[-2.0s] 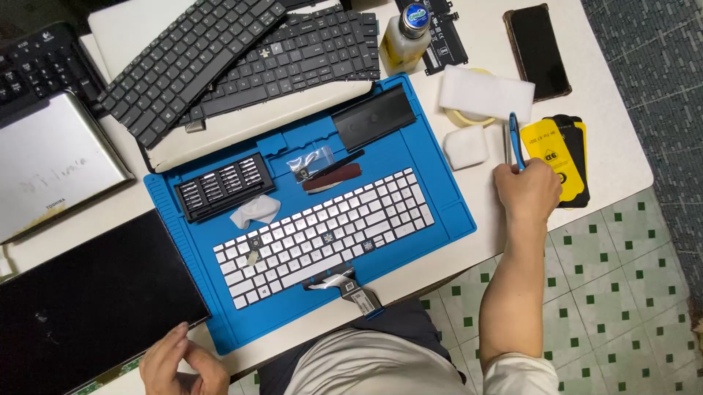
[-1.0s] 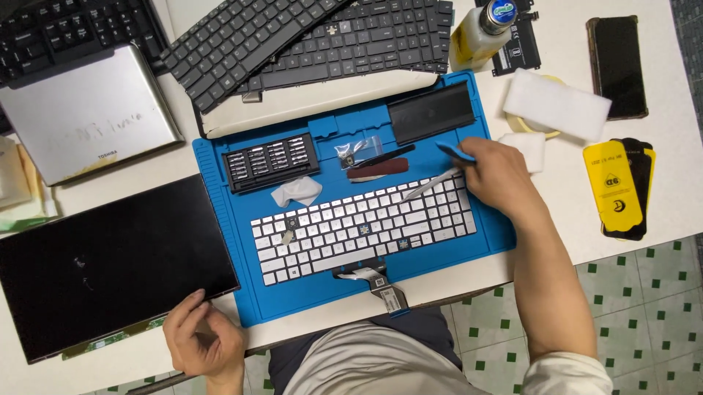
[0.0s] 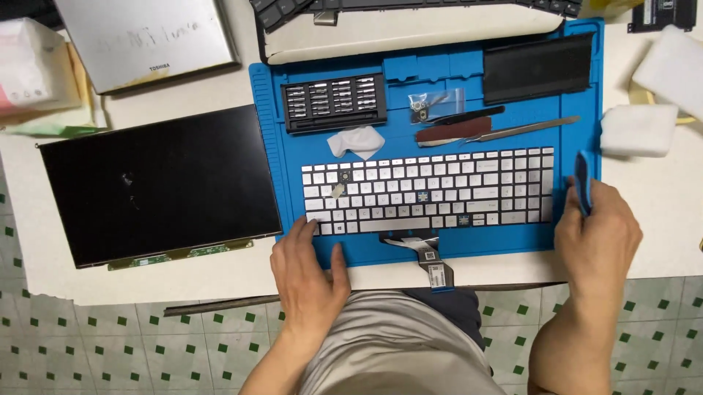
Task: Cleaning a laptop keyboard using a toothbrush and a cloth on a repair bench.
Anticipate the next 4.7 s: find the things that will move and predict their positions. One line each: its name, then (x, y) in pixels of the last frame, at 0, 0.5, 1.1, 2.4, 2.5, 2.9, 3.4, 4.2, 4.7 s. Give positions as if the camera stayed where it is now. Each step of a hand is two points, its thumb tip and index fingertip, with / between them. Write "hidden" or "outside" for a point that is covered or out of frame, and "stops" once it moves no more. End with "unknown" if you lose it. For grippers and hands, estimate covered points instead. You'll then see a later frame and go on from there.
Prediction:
blue and white toothbrush: (583, 187) (582, 203) (582, 225) (569, 172) (555, 179) (558, 159) (558, 159) (560, 173) (631, 321)
small white foam block: (638, 131) (638, 131) (638, 131) (639, 118) (635, 105) (581, 83) stops
left hand: (335, 247)/(313, 222) (338, 248)/(314, 224) (310, 240)/(292, 207) (329, 220)/(317, 202) (328, 220)/(318, 203) (403, 286)/(415, 271) (651, 332)/(672, 229) (450, 243)/(467, 230) (587, 285)/(592, 291)
right hand: (578, 195)/(576, 193) (580, 197)/(575, 180) (581, 204)/(573, 189) (568, 164)/(586, 153) (545, 164)/(550, 155) (603, 180)/(561, 142) (644, 207)/(656, 158) (600, 206)/(613, 202) (666, 386)/(683, 332)

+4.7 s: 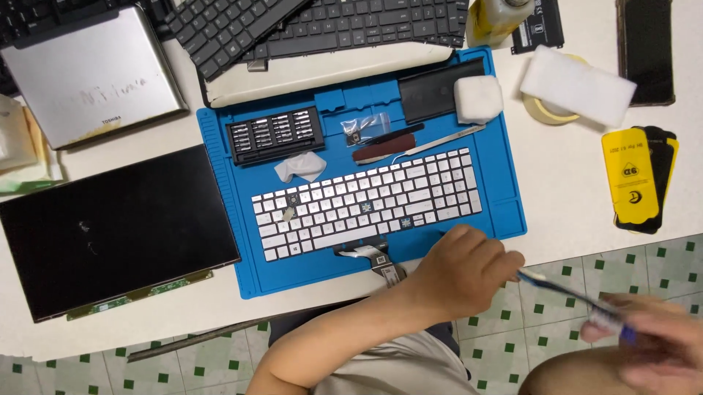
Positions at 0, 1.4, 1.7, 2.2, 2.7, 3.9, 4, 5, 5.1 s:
blue and white toothbrush: (571, 296) outside outside (508, 17) outside (586, 15) (579, 17) (576, 20) (566, 26)
solvent dispenser bottle with flip lid: (498, 20) (504, 6) stops
left hand: (508, 262)/(512, 267) (386, 271)/(397, 268) stops
right hand: (590, 342)/(591, 291) outside outside (542, 1)/outside outside (609, 13)/(615, 8) (602, 16)/(611, 17) (596, 21)/(602, 16) (588, 25)/(595, 18)

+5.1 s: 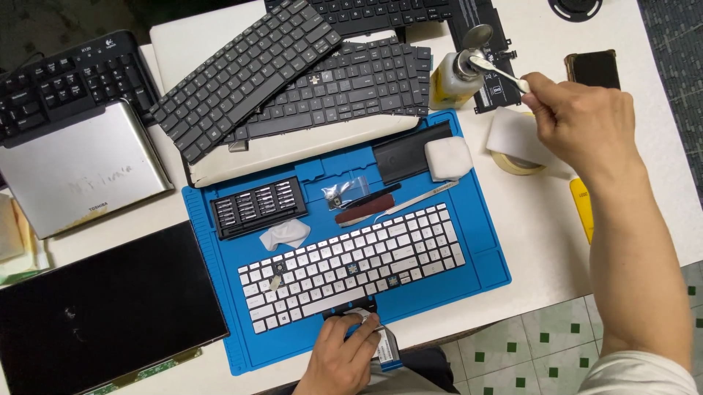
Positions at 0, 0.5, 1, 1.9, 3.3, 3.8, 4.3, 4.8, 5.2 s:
blue and white toothbrush: (518, 82) (523, 77) (521, 76) (527, 78) (443, 242) (412, 259) stops
left hand: (372, 338)/(377, 336) (372, 339)/(377, 336) (372, 339)/(377, 337) (372, 339)/(378, 336) (371, 340)/(374, 337) (269, 333)/(276, 322) (265, 339)/(266, 328) (267, 347)/(272, 334) (269, 350)/(272, 337)
right hand: (531, 94)/(536, 87) (536, 91)/(538, 81) (537, 89)/(534, 75) (539, 94)/(537, 79) (456, 254)/(449, 236) (423, 266)/(423, 258) stops

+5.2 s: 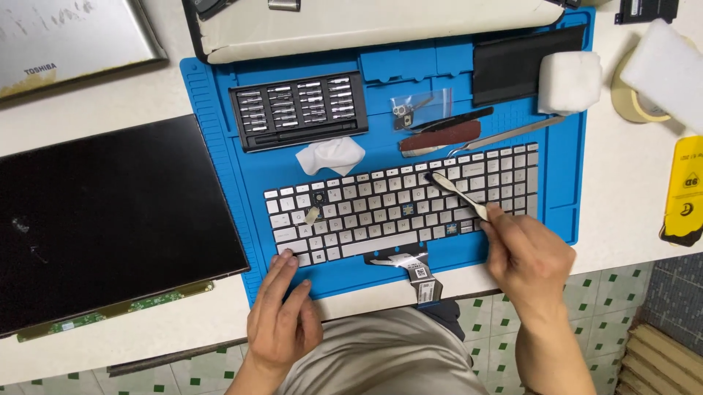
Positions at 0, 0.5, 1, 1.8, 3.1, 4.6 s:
blue and white toothbrush: (476, 206) (489, 206) (433, 215) (493, 204) (455, 180) (375, 196)
right hand: (492, 219)/(493, 213) (495, 219)/(497, 218) (456, 228)/(454, 222) (511, 210)/(503, 204) (478, 175)/(474, 177) (413, 186)/(392, 182)

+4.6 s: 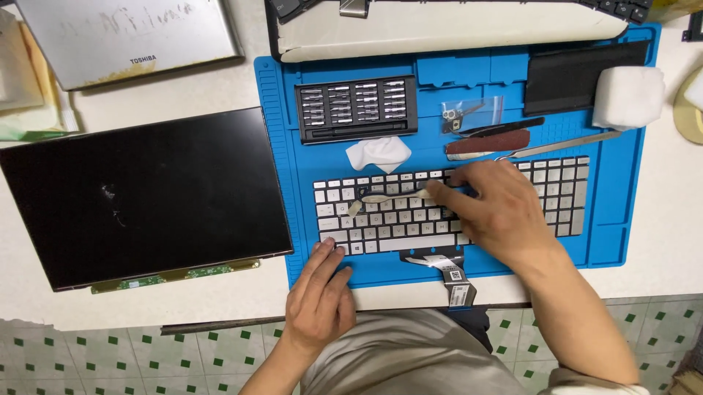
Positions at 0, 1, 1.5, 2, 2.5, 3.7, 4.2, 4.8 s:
blue and white toothbrush: (417, 194) (553, 201) (544, 203) (550, 223) (536, 241) (528, 237) (505, 239) (486, 239)
right hand: (456, 187)/(436, 181) (567, 203)/(574, 211) (561, 209)/(564, 206) (554, 238)/(561, 238) (545, 259)/(553, 255) (524, 258)/(530, 256) (514, 259)/(518, 257) (501, 260)/(501, 253)

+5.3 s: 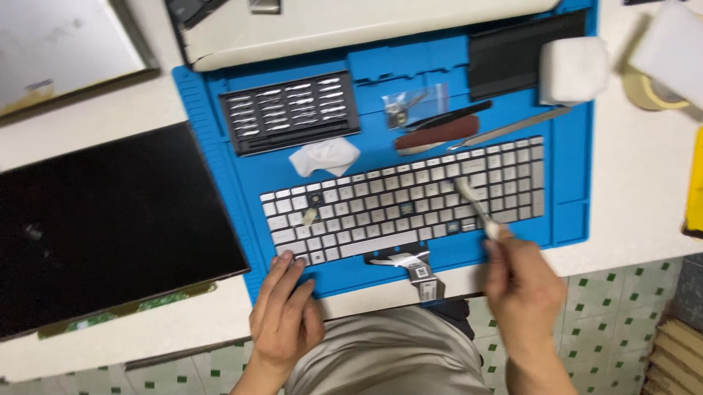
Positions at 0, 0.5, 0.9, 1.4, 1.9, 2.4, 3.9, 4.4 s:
blue and white toothbrush: (488, 224) (449, 231) (450, 225) (451, 226) (442, 230) (443, 215) (375, 235) (615, 188)
left hand: (303, 296)/(313, 282) (298, 300)/(309, 285) (298, 297)/(309, 283) (299, 295)/(311, 283) (300, 294)/(310, 283) (299, 295)/(310, 283) (297, 300)/(308, 287) (294, 306)/(303, 295)
right hand: (486, 247)/(487, 239) (463, 243)/(466, 236) (461, 237)/(465, 230) (471, 230)/(471, 223) (470, 226)/(463, 226) (479, 220)/(458, 213) (429, 212)/(404, 214) (606, 196)/(620, 180)

